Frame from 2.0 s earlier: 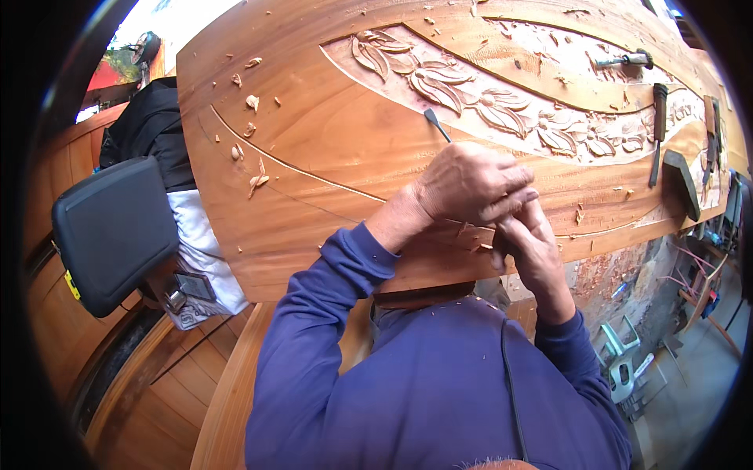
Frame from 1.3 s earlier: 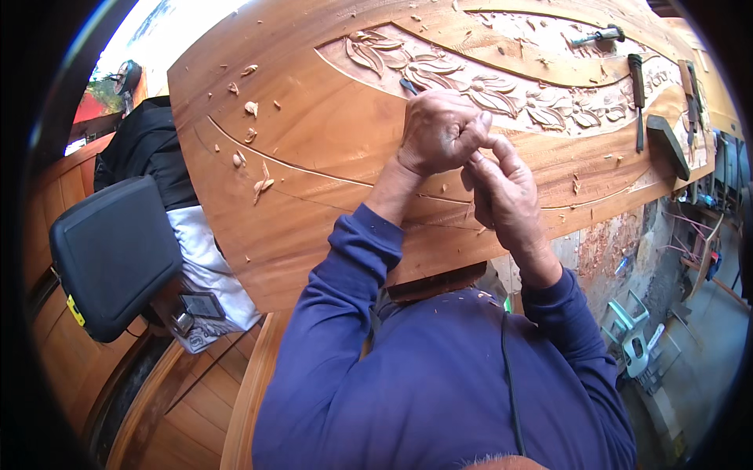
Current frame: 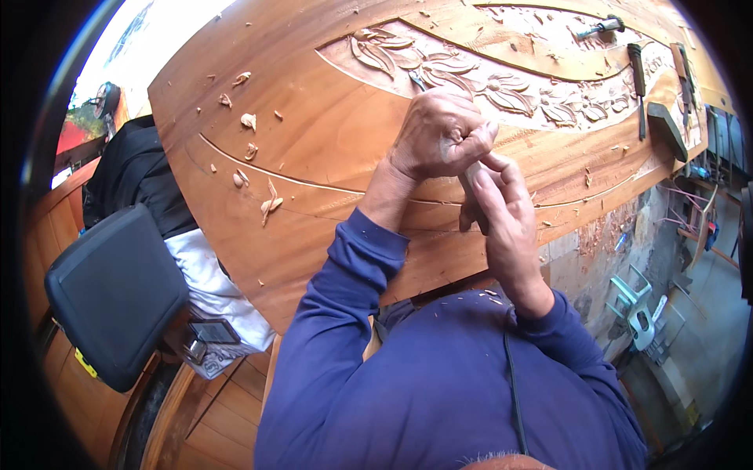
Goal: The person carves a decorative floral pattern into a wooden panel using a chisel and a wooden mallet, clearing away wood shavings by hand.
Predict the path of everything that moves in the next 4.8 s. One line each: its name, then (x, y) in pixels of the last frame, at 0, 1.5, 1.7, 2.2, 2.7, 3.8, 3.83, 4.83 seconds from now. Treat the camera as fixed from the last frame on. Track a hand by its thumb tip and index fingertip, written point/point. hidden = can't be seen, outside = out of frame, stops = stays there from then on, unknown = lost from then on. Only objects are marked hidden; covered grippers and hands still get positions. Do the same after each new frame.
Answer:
wooden-handled carving chisel: (459, 153) (467, 139) (481, 159) (375, 147) (619, 143) (567, 178) (567, 178) (573, 155)
left hand: (492, 131)/(474, 141) (485, 97)/(486, 116) (518, 147)/(491, 146) (326, 104)/(380, 106) (349, 27)/(345, 13) (585, 155)/(567, 161) (583, 152)/(566, 160) (582, 131)/(566, 139)
right hand: (485, 170)/(477, 152) (494, 151)/(488, 123) (503, 181)/(499, 148) (396, 198)/(396, 145) (601, 170)/(617, 153) (583, 186)/(564, 164) (583, 185)/(563, 163) (588, 161)/(567, 145)

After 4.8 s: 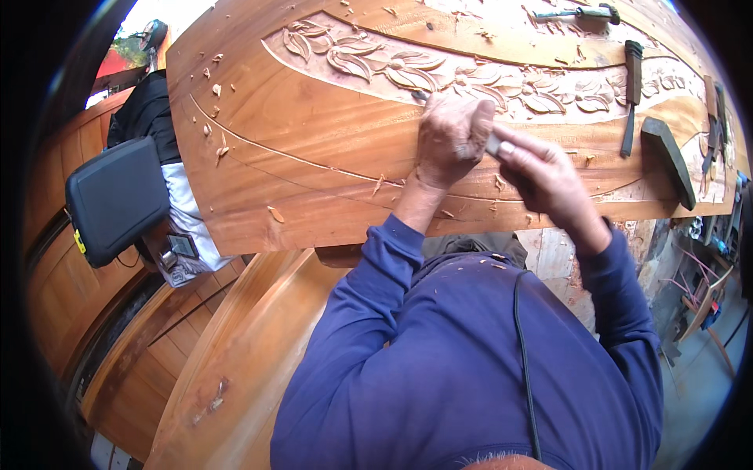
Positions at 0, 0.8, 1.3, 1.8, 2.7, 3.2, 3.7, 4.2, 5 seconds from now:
wooden-handled carving chisel: (485, 141) (405, 162) (424, 173) (397, 173) (479, 156) (473, 55) (433, 43) (509, 82) (477, 175)
left hand: (492, 112)/(483, 123) (421, 131)/(416, 142) (452, 138)/(438, 155) (428, 137)/(420, 152) (448, 141)/(446, 116) (391, 113)/(403, 97) (365, 89)/(371, 78) (345, 83)/(346, 57) (481, 175)/(490, 147)
right hand: (504, 150)/(486, 131) (397, 187)/(412, 149) (429, 192)/(434, 159) (397, 185)/(414, 154) (561, 174)/(545, 128) (619, 58)/(488, 4) outside/(431, 21) (626, 128)/(536, 45) (498, 208)/(498, 176)

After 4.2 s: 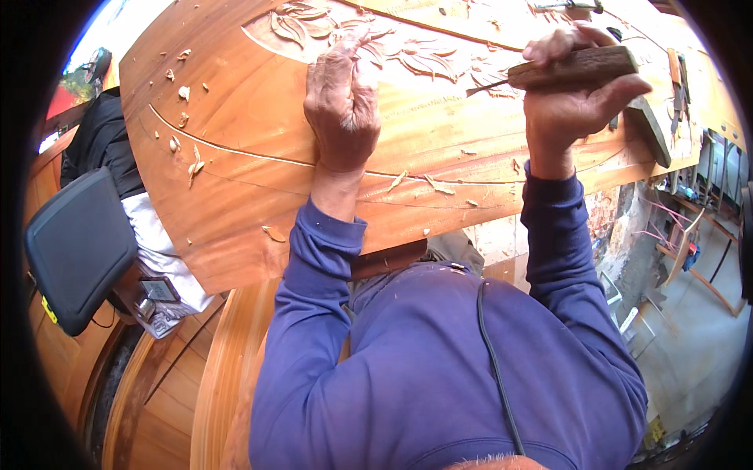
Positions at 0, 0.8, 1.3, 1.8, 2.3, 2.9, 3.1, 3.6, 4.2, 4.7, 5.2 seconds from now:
wooden-handled carving chisel: (551, 73) (503, 161) (501, 118) (493, 127) (490, 144) (483, 132) (477, 135) (469, 133) (457, 135) (453, 140) (429, 166)
left hand: (361, 69)/(367, 39) (515, 161)/(519, 133) (519, 106)/(505, 100) (501, 91)/(481, 109) (506, 102)/(485, 123) (496, 92)/(476, 116) (488, 91)/(471, 116) (481, 90)/(469, 114) (467, 86)/(453, 115) (472, 93)/(452, 116) (451, 130)/(436, 144)
right hand: (650, 117)/(579, 43) (521, 191)/(514, 161) (522, 126)/(502, 111) (525, 138)/(509, 111) (508, 164)/(497, 141) (506, 150)/(491, 129) (498, 151)/(485, 129) (487, 157)/(479, 131) (537, 164)/(494, 165) (532, 175)/(500, 191) (442, 195)/(441, 158)

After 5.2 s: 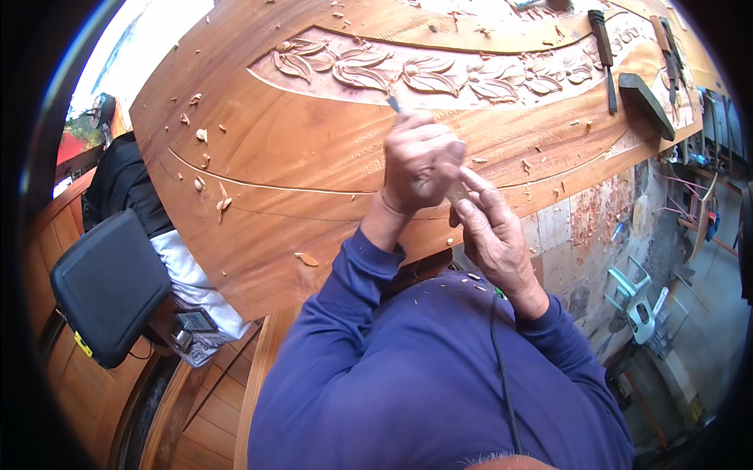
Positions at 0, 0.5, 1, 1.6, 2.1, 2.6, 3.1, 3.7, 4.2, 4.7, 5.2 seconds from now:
wooden-handled carving chisel: (445, 179) (435, 166) (435, 162) (394, 157) (433, 163) (421, 162) (350, 142) (438, 170) (437, 166) (425, 161) (450, 151)
left hand: (460, 144)/(448, 157) (453, 121)/(441, 146) (448, 113)/(440, 137) (388, 117)/(409, 120) (341, 62)/(300, 34) (429, 106)/(435, 136) (351, 118)/(384, 108) (458, 127)/(445, 150) (452, 124)/(443, 141) (438, 125)/(432, 137) (462, 114)/(447, 129)
right hand: (461, 205)/(455, 169) (447, 184)/(437, 158) (446, 178)/(440, 151) (405, 166)/(408, 132) (454, 195)/(450, 161) (425, 173)/(426, 145) (380, 155)/(374, 120) (450, 176)/(439, 151) (449, 170)/(438, 147) (435, 172)/(426, 143) (467, 161)/(450, 137)

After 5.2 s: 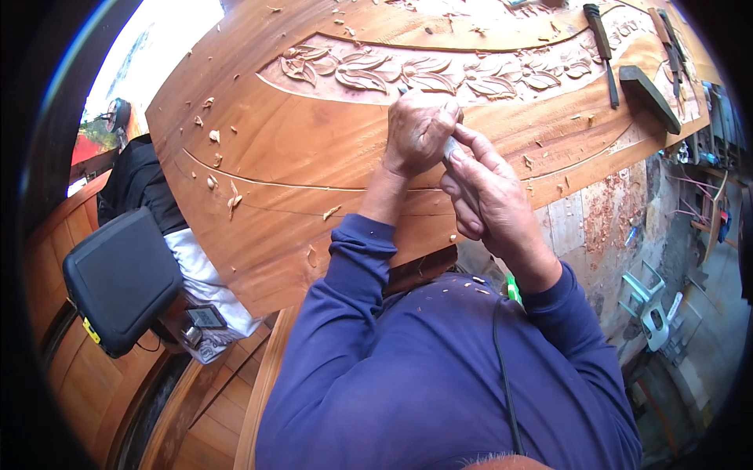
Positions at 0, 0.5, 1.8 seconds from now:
wooden-handled carving chisel: (447, 146) (450, 141) (461, 135)
left hand: (457, 110)/(444, 126) (455, 104)/(451, 121) (469, 107)/(466, 105)

